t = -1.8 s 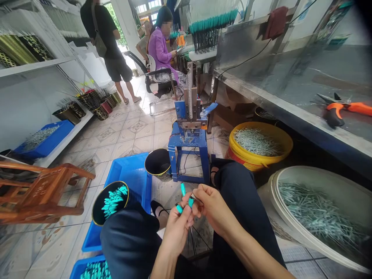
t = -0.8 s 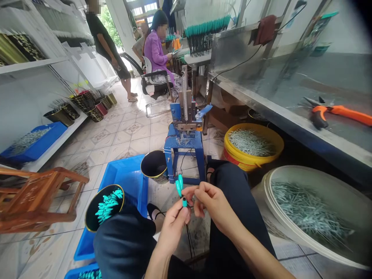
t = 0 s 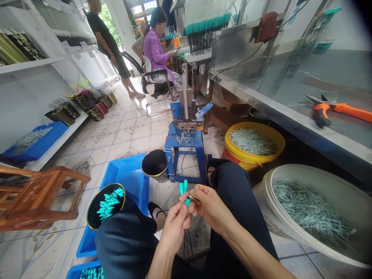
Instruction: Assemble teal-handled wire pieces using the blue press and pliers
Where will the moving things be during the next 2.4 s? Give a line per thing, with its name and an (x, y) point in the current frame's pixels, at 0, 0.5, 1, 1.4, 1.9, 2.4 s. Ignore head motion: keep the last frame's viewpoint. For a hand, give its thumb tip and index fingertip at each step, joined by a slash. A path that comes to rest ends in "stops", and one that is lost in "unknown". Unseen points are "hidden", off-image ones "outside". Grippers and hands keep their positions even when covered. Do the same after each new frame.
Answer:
small thin metal tool: (194, 199) (192, 199) (194, 197) (195, 197) (195, 198) (197, 182)
left hand: (186, 203)/(191, 210) (189, 204)/(189, 198) (186, 203)/(192, 199) (190, 204)/(191, 195) (188, 202)/(193, 204) (192, 205)/(179, 196)
right hand: (189, 189)/(198, 198) (188, 190)/(196, 199) (190, 189)/(197, 199) (191, 188)/(199, 197) (191, 188)/(200, 198) (200, 177)/(202, 184)

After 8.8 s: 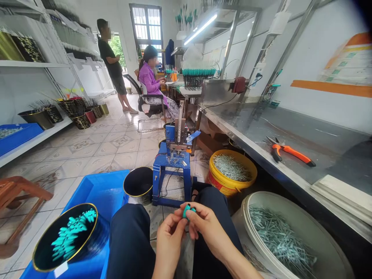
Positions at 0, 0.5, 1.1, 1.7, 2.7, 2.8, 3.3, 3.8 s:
bunch of teal-tipped black wire pieces: (188, 212) (191, 213) (190, 213) (190, 213) (193, 214) (193, 215) (179, 226) (76, 206)
left hand: (187, 217)/(186, 224) (191, 219)/(184, 227) (189, 217)/(188, 226) (190, 218)/(194, 230) (192, 220)/(197, 230) (193, 220)/(197, 231) (182, 227)/(183, 236) (89, 192)/(93, 196)
right hand: (186, 210)/(181, 208) (191, 210)/(185, 208) (189, 211)/(183, 211) (192, 211)/(186, 210) (193, 215)/(192, 215) (193, 214)/(192, 214) (202, 195)/(195, 206) (153, 190)/(149, 194)

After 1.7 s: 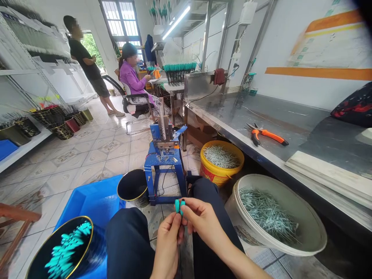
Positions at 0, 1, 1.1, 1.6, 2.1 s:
bunch of teal-tipped black wire pieces: (180, 208) (182, 208) (183, 208) (171, 221) (61, 223)
left hand: (180, 212)/(185, 223) (183, 213)/(188, 222) (183, 214)/(188, 223) (173, 222)/(175, 230) (74, 205)/(80, 209)
right hand: (180, 205)/(175, 205) (182, 209)/(181, 209) (182, 208)/(182, 208) (190, 188)/(184, 200) (146, 192)/(143, 196)

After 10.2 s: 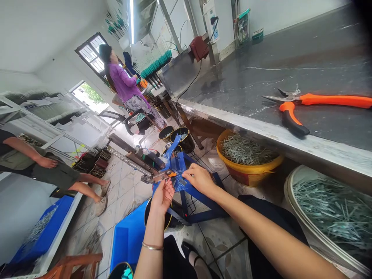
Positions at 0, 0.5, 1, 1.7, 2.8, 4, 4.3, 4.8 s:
right hand: (184, 174)/(185, 176) (173, 177)/(177, 182) stops

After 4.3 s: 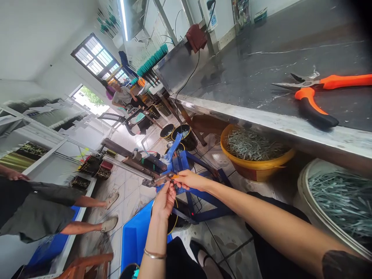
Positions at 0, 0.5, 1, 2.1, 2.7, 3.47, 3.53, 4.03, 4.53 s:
thin black rod: (170, 181) (170, 181) (170, 181) (170, 181) (170, 204) (166, 233) (165, 229) (163, 228) (163, 235)
left hand: (169, 182)/(170, 181) (169, 182)/(171, 182) (169, 181)/(171, 182) (169, 179)/(171, 183) (173, 201)/(175, 200) (156, 229)/(165, 223) (156, 230)/(166, 223) (156, 232)/(164, 228) (157, 236)/(166, 236)
right hand: (174, 179)/(178, 185) (175, 178)/(179, 185) (175, 179)/(176, 183) (173, 177)/(179, 184) (183, 175)/(179, 168) (173, 181)/(177, 183) (173, 181)/(178, 183) (175, 177)/(178, 180) (180, 185)/(180, 188)

